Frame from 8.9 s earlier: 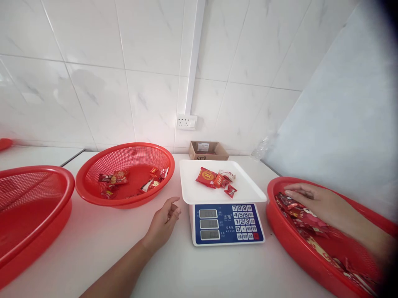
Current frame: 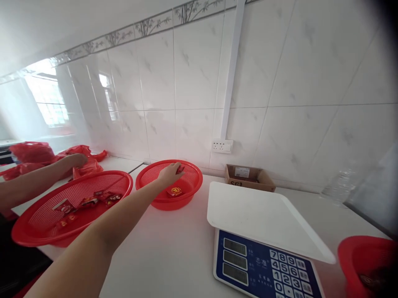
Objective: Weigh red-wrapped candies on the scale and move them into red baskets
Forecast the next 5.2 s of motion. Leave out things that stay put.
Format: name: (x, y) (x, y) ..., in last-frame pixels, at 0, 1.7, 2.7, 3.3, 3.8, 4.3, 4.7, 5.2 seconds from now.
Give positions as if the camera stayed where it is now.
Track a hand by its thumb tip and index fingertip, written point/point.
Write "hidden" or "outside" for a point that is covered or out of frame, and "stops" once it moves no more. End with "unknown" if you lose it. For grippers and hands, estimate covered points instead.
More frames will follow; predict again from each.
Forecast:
bunch of gold and red candies: hidden (379, 240) (260, 189) (245, 204) stops
left hand: (185, 173)/(182, 171) (205, 243)/(209, 244) (201, 236)/(206, 241) (202, 238)/(206, 243) (203, 239)/(207, 242) (205, 244)/(207, 243) (205, 242)/(206, 242) (204, 240)/(207, 244)

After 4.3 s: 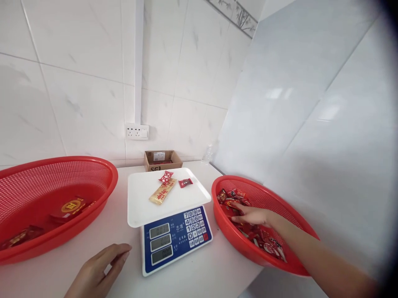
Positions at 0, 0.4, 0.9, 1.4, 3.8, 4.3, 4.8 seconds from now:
large red snack packet: hidden hidden (225, 181) (183, 188) (182, 196) stops

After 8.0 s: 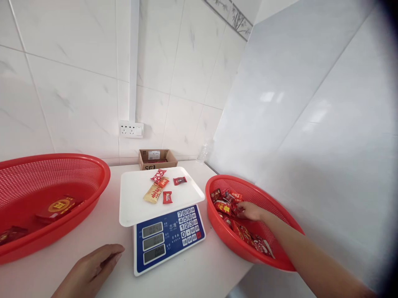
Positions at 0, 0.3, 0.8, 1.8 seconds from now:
handful of small red candies: (238, 209) (241, 199) (186, 184) (203, 245)
right hand: (237, 216)/(239, 213) (240, 201)/(243, 201) (183, 184)/(183, 181) (204, 226)/(199, 240)

